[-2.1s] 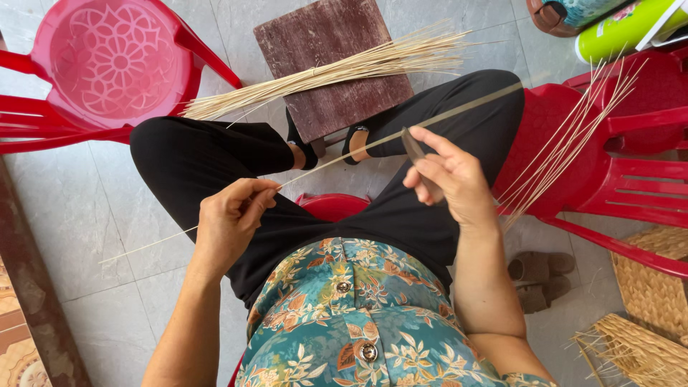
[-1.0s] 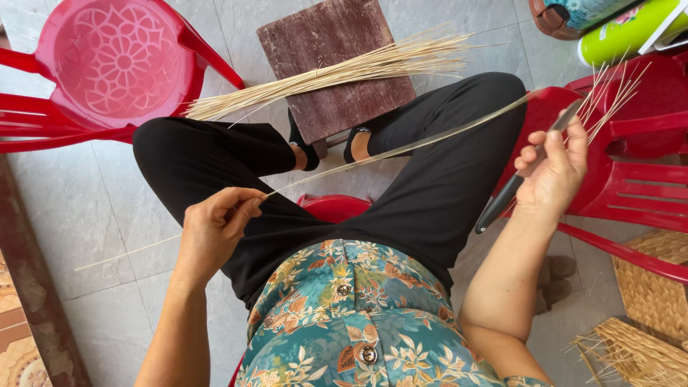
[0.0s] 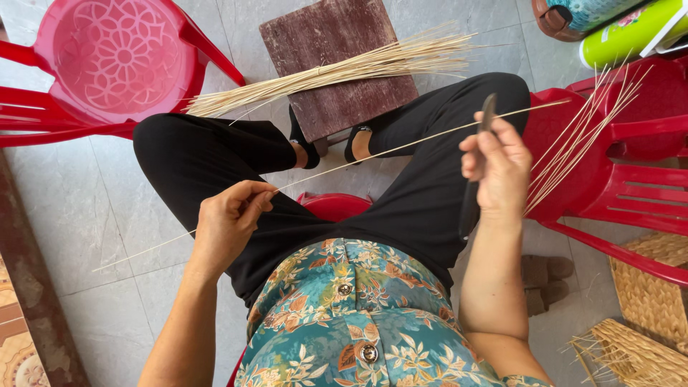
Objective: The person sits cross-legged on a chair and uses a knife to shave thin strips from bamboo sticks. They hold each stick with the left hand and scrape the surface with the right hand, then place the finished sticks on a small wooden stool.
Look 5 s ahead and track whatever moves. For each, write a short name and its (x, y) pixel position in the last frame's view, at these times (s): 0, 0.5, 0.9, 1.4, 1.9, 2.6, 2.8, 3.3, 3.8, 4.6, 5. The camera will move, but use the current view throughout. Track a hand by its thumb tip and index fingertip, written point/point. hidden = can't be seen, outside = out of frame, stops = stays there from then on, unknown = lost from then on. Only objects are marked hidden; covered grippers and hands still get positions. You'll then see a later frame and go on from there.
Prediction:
black-handled knife: (477, 167) (536, 167) (387, 211) (357, 187) (365, 185) (467, 160) (511, 162) (393, 189) (445, 160) (394, 174) (434, 154)
thin bamboo strip: (331, 170) (195, 170) (167, 66) (270, 174) (413, 114) (317, 193) (289, 201) (351, 185) (339, 182) (331, 179) (343, 169)
left hand: (270, 192)/(272, 188) (187, 143)/(200, 138) (59, 33)/(58, 8) (301, 161)/(302, 157) (318, 192)/(314, 166) (289, 212)/(293, 201) (279, 213)/(284, 205) (313, 219)/(324, 230) (284, 219)/(297, 231) (293, 210)/(307, 221) (277, 215)/(291, 226)
right hand: (483, 132)/(481, 116) (564, 128)/(568, 108) (376, 198)/(359, 184) (354, 181)/(343, 145) (360, 174)/(347, 157) (471, 125)/(465, 110) (527, 119)/(527, 102) (384, 173)/(375, 155) (443, 126)/(436, 116) (389, 161)/(379, 134) (430, 129)/(428, 108)

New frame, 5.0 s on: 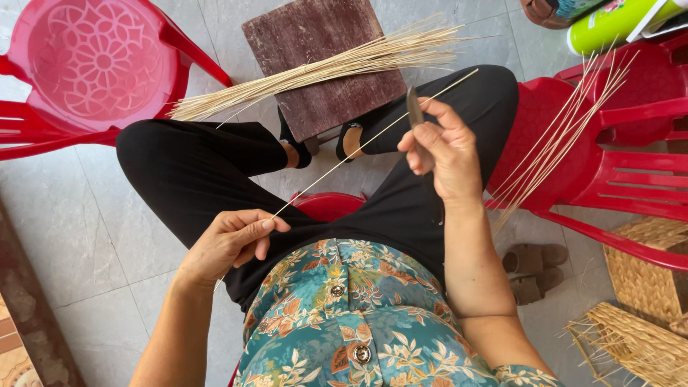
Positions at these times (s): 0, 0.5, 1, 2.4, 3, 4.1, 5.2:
black-handled knife: (425, 151) (461, 157) (415, 159) (572, 177) (552, 210) (446, 177) (435, 175)
thin bamboo strip: (333, 169) (293, 167) (348, 163) (572, 162) (542, 194) hidden hidden
left hand: (269, 218)/(284, 228) (261, 209)/(275, 214) (286, 212)/(300, 220) (343, 6)/(341, 14) (302, 92)/(296, 82) (294, 76)/(295, 74) (280, 85)/(279, 83)
right hand: (419, 125)/(417, 104) (461, 126)/(458, 96) (408, 136)/(399, 119) (595, 120)/(588, 120) (541, 194)/(543, 199) (444, 134)/(427, 127) (426, 134)/(414, 120)

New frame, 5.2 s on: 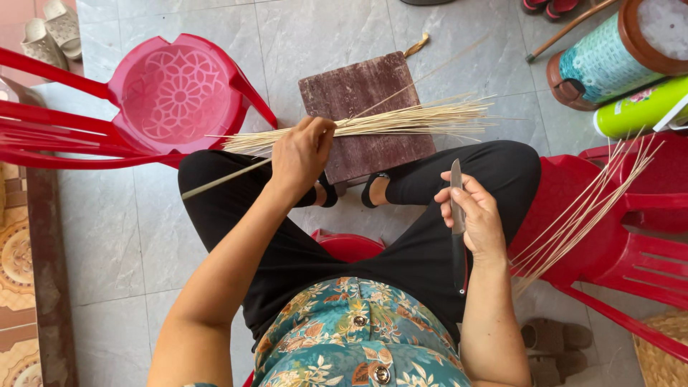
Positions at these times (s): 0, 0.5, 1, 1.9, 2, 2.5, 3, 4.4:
black-handled knife: (458, 226) (384, 225) (428, 216) (393, 225) (407, 225) (410, 257) (426, 267) (423, 265)
thin bamboo strip: (339, 125) (351, 197) (389, 185) (362, 214) (361, 212) (361, 225) (367, 228) (377, 220)
left hand: (333, 129)/(332, 127) (349, 202)/(349, 198) (324, 223)/(326, 223) (372, 215)/(383, 181) (371, 209)/(384, 185) (374, 223)/(380, 205) (393, 217)/(397, 202) (394, 212)/(402, 199)
right hand: (453, 187)/(443, 173) (376, 215)/(367, 188) (419, 187)/(412, 168) (394, 222)/(383, 203) (405, 218)/(397, 191) (411, 233)/(397, 194) (440, 233)/(416, 189) (435, 231)/(417, 199)

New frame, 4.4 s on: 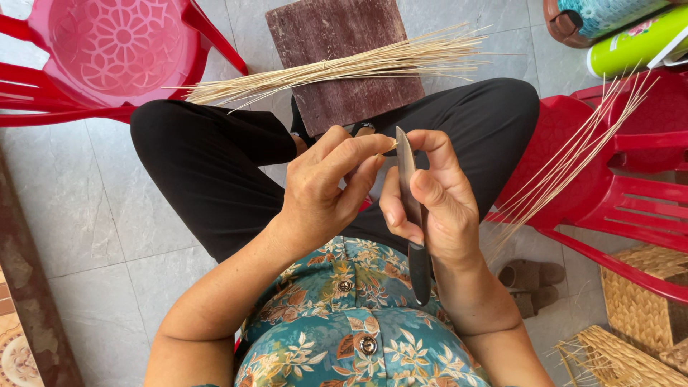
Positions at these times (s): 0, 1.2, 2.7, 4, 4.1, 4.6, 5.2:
black-handled knife: (413, 213) (403, 206) (452, 228) (414, 171) (432, 163) (500, 151) (516, 160)
thin bamboo strip: (360, 167) (348, 161) (313, 178) (393, 135) (401, 134) (362, 180) (324, 152)
left hand: (378, 157)/(387, 139) (373, 143)/(367, 138) outside/(328, 10) (320, 199)/(334, 207) (310, 202)/(327, 210) (294, 216)/(308, 224) (281, 188)/(297, 184)
right hand: (426, 174)/(404, 140) (414, 158)/(397, 138) (446, 193)/(467, 148) (396, 140)/(399, 123) (421, 126)/(422, 113) (514, 99)/(515, 93) (555, 103)/(548, 88)

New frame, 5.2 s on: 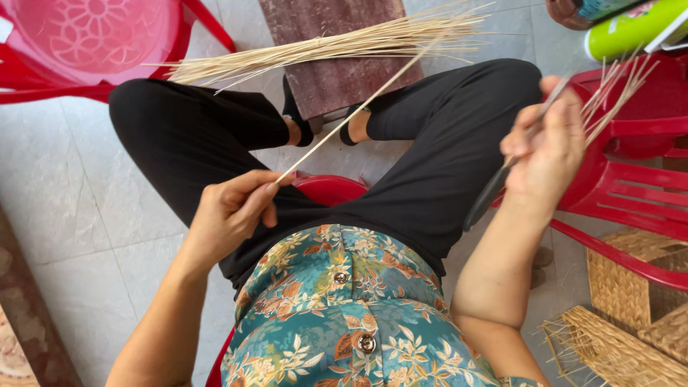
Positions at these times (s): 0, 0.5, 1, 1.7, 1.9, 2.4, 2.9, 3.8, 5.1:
black-handled knife: (514, 156) (367, 194) (382, 190) (402, 183) (417, 186) (432, 187) (460, 176) (505, 176) (405, 184)
thin bamboo strip: (317, 147) (381, 143) (391, 144) (395, 146) (406, 143) (398, 150) (379, 160) (321, 177) (415, 133)
left hand: (273, 185)/(290, 181) (333, 179)/(339, 171) (330, 188)/(338, 178) (320, 197)/(328, 187) (313, 199)/(322, 190) (301, 205)/(310, 195) (288, 207)/(297, 194) (269, 201)/(279, 193) (329, 188)/(336, 181)
right hand: (555, 97)/(547, 82) (356, 182)/(351, 158) (371, 174)/(367, 159) (396, 163)/(391, 146) (408, 156)/(405, 140) (427, 151)/(425, 135) (462, 136)/(454, 123) (527, 128)/(542, 92) (392, 159)/(383, 146)

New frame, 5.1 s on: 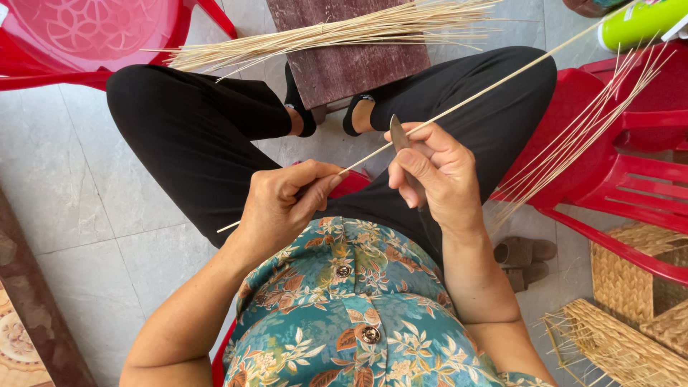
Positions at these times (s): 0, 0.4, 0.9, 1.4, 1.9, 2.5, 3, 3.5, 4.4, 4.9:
black-handled knife: (413, 177) (397, 179) (439, 178) (485, 168) (393, 180) (396, 184) (437, 179) (478, 188) (395, 178) (465, 176)
thin bamboo strip: (425, 124) (426, 128) (416, 144) (424, 148) (422, 123) (421, 125) (422, 138) (386, 131) (427, 124) (430, 139)
left hand: (333, 180)/(341, 173) (335, 184)/(341, 177) (324, 196)/(330, 189) (295, 200)/(303, 193) (344, 172)/(354, 161) (342, 174)/(342, 170) (325, 187)/(329, 180) (314, 176)/(319, 173) (342, 172)/(344, 168) (324, 183)/(328, 179)
right hand: (400, 151)/(390, 137) (389, 164)/(387, 147) (433, 145)/(428, 138) (498, 124)/(491, 117) (387, 169)/(381, 139) (386, 161)/(381, 144) (433, 145)/(424, 132) (498, 140)/(494, 102) (388, 161)/(381, 145) (477, 132)/(467, 112)

